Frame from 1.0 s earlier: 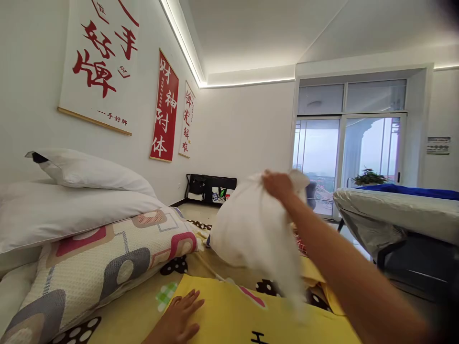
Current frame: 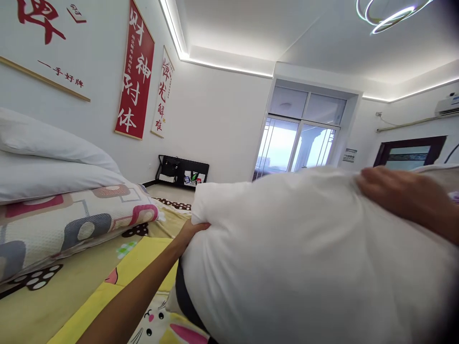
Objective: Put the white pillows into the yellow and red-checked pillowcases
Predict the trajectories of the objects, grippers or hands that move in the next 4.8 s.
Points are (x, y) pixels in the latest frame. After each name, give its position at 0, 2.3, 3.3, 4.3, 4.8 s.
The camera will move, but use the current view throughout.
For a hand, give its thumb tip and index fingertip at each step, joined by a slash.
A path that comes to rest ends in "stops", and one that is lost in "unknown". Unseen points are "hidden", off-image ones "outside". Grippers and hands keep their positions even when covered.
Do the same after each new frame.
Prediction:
white pillow: (312, 258) (303, 249) (284, 286) (279, 290) (282, 292)
yellow pillowcase with rabbit print: (143, 296) (143, 296) hidden (159, 278) (165, 285)

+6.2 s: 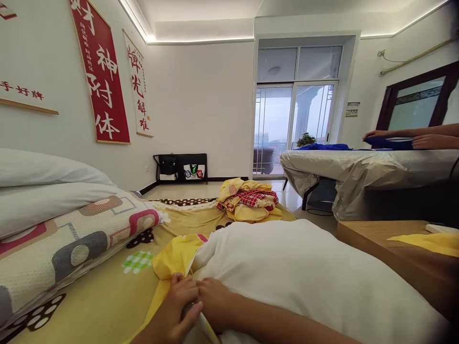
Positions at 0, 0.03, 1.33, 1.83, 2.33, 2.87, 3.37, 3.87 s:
white pillow: (305, 279) (304, 279) hidden (284, 270) (284, 260) (287, 258) (286, 262) hidden
yellow pillowcase with rabbit print: (172, 277) (170, 275) (164, 298) (168, 305) (165, 291) (175, 298) (175, 286) (175, 286)
left hand: (203, 304)/(193, 317) (202, 302)/(191, 315) (223, 338)/(215, 342) outside (210, 319)/(203, 322) (195, 244)/(199, 240) (210, 240)/(211, 241) (221, 256)/(224, 261)

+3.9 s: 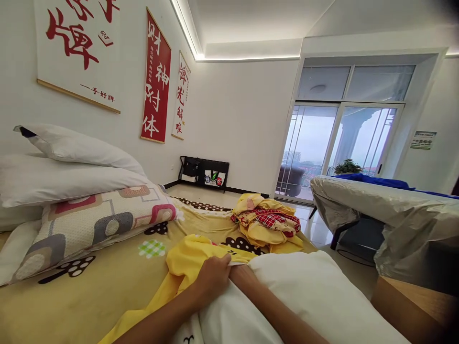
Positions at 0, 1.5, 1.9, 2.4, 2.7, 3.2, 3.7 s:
white pillow: hidden (315, 330) (315, 322) (307, 334) (305, 335) (301, 335) outside
yellow pillowcase with rabbit print: (183, 277) (182, 298) (179, 308) (178, 305) (177, 311) (174, 335) (189, 327)
left hand: (228, 266)/(230, 272) (236, 292)/(236, 292) outside outside outside (141, 315)/(131, 340) (172, 280)/(172, 269)

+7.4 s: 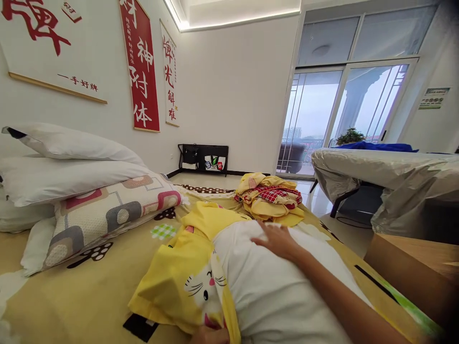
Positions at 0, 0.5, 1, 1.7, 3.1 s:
white pillow: (287, 287) (280, 259) (287, 257) (286, 245) (293, 237)
yellow pillowcase with rabbit print: hidden (195, 234) (200, 237) (216, 229) (214, 232)
right hand: (252, 239)/(256, 223) (251, 254)/(250, 247) (247, 250)/(241, 247) (240, 204)/(237, 212) (225, 197)/(219, 201)

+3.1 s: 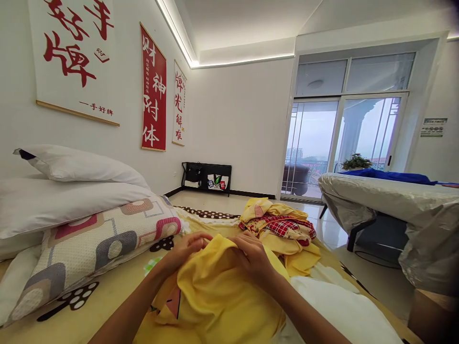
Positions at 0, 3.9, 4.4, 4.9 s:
white pillow: (323, 313) (320, 323) (316, 318) (305, 313)
yellow pillowcase with rabbit print: (219, 291) (215, 287) (210, 293) (205, 294)
right hand: (233, 243)/(224, 246) (206, 230)/(212, 229) (208, 236)/(210, 242) (208, 241)/(207, 245)

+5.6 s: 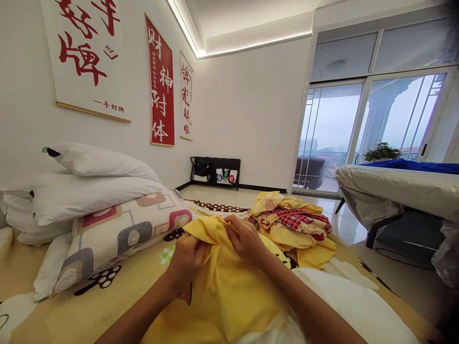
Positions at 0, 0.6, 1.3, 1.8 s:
yellow pillowcase with rabbit print: (222, 285) (220, 278) (222, 274) (223, 273)
left hand: (209, 237)/(212, 243) (195, 235)/(195, 231) (177, 224)/(176, 222) (196, 218)/(195, 218)
right hand: (225, 226)/(223, 228) (236, 237)/(241, 246) (260, 226)/(260, 233) (219, 217)/(217, 215)

